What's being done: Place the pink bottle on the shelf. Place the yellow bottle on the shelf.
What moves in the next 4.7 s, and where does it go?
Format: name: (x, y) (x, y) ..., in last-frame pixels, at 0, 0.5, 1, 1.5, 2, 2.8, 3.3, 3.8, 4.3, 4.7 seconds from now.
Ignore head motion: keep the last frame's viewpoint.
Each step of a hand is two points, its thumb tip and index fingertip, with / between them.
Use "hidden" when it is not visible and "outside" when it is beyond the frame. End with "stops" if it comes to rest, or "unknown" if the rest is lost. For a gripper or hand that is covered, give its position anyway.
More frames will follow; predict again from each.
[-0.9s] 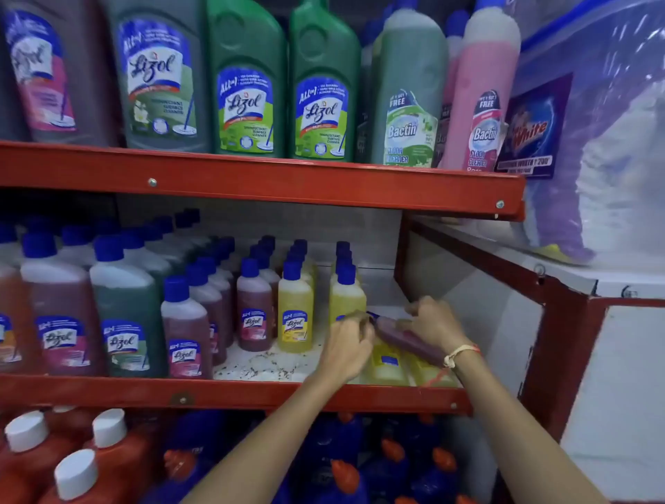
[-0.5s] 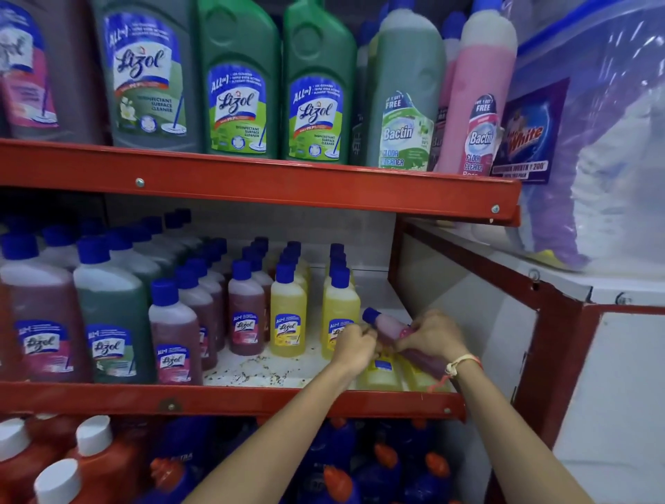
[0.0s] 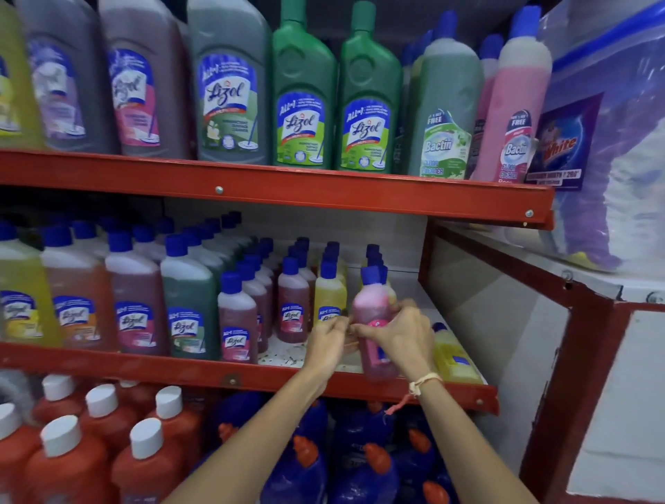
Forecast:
small pink bottle with blue cap: (375, 324) (312, 320) (304, 320) (295, 322) (287, 315) stops
small yellow bottle with blue cap: (412, 354) (412, 354) (412, 354) (412, 354) (412, 354) (410, 351) (399, 325) (335, 317) stops
left hand: (347, 320)/(361, 327) (276, 313)/(298, 318) (274, 319)/(297, 326) (271, 330)/(290, 339) (270, 329)/(284, 345) (411, 363)/(395, 351) (395, 353)/(385, 332) (336, 352)/(324, 329) (323, 345)/(318, 332) (380, 354)/(376, 356)
right hand: (350, 325)/(390, 313) (287, 324)/(327, 311) (297, 348)/(311, 323) (297, 350)/(312, 337) (287, 347)/(301, 337) (423, 343)/(428, 338) (379, 318)/(399, 328) (336, 323)/(338, 308) (333, 329)/(341, 310) (444, 340)/(459, 350)

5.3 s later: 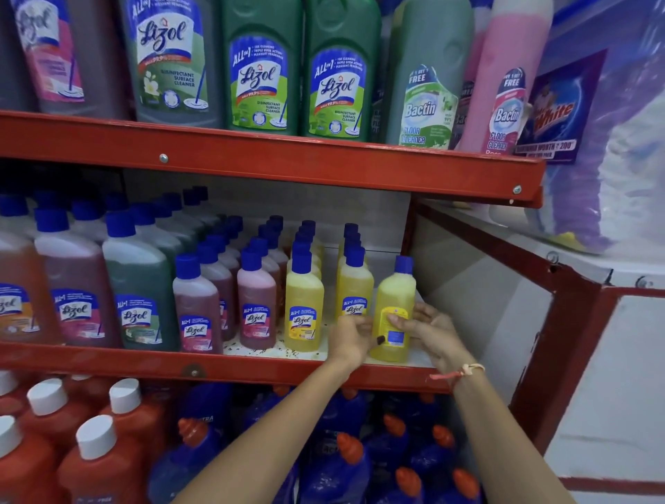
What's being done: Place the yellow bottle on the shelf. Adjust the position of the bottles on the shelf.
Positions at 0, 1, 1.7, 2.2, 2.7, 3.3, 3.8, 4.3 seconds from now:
small pink bottle with blue cap: (256, 302) (256, 302) (256, 302) (255, 301) (245, 309) stops
small yellow bottle with blue cap: (303, 304) (303, 304) (303, 304) (303, 304) (303, 304) (303, 304) (302, 305) (291, 314)
small yellow bottle with blue cap: (394, 312) (371, 314) (362, 308) stops
left hand: (385, 340)/(376, 326) (357, 340)/(351, 324) (285, 335)/(293, 319) (245, 338)/(239, 313) (223, 346)/(226, 324) (242, 361)/(253, 347) (280, 322)/(300, 332) (268, 334)/(293, 336)
right hand: (391, 321)/(401, 312) (363, 334)/(369, 311) (356, 324)/(360, 320) (273, 316)/(255, 327) (268, 328)/(244, 340) (311, 329)/(285, 353) (320, 305)/(309, 347) (306, 312)/(298, 354)

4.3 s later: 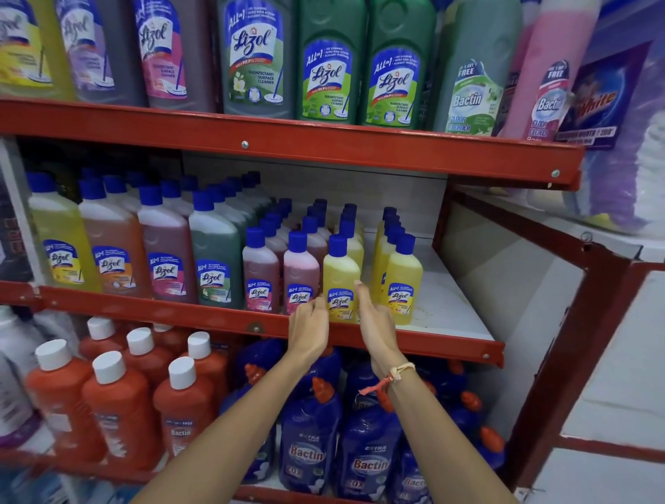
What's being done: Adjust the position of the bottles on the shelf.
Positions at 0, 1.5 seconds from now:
left hand: (324, 295)/(343, 300) (382, 303)/(385, 327)
right hand: (356, 278)/(346, 316) (409, 299)/(391, 322)

